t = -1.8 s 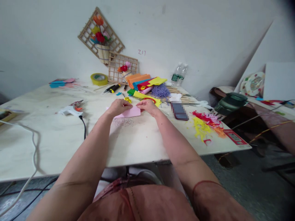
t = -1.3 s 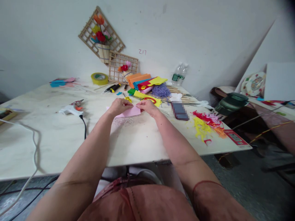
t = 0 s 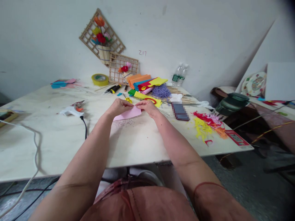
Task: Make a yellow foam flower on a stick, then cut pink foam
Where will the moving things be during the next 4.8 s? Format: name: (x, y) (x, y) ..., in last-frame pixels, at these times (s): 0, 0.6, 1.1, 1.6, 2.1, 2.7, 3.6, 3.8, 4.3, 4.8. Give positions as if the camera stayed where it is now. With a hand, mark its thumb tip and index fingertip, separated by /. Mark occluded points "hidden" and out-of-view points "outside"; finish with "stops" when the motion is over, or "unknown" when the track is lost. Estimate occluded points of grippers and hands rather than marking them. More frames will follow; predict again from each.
left hand: (133, 108)/(133, 107) (132, 109)/(134, 108) (132, 107)/(129, 111) (133, 107)/(128, 111) (132, 105)/(129, 108) (132, 104)/(131, 107) (132, 106)/(131, 107) (132, 106)/(131, 107) (133, 105)/(132, 105) (134, 106)/(132, 108)
right hand: (137, 107)/(135, 105) (137, 108)/(136, 107) (136, 108)/(134, 106) (136, 107)/(135, 106) (138, 102)/(136, 104) (136, 104)/(138, 107) (137, 104)/(138, 106) (136, 105)/(136, 106) (136, 104)/(137, 107) (138, 101)/(138, 105)

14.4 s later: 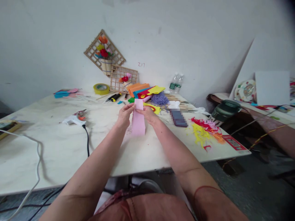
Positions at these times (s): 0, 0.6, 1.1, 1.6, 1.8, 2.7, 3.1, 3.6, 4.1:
pink foam strip: (138, 118) (143, 114) (141, 109) (142, 108) (141, 109) (122, 92) (124, 94) (124, 102) (123, 107)
left hand: (136, 105)/(135, 106) (137, 106)/(136, 106) (131, 108)/(130, 111) (133, 114)/(133, 116) (133, 115)/(133, 117) (131, 103)/(131, 105) (133, 105)/(134, 107) (132, 107)/(132, 109) (132, 108)/(132, 109)

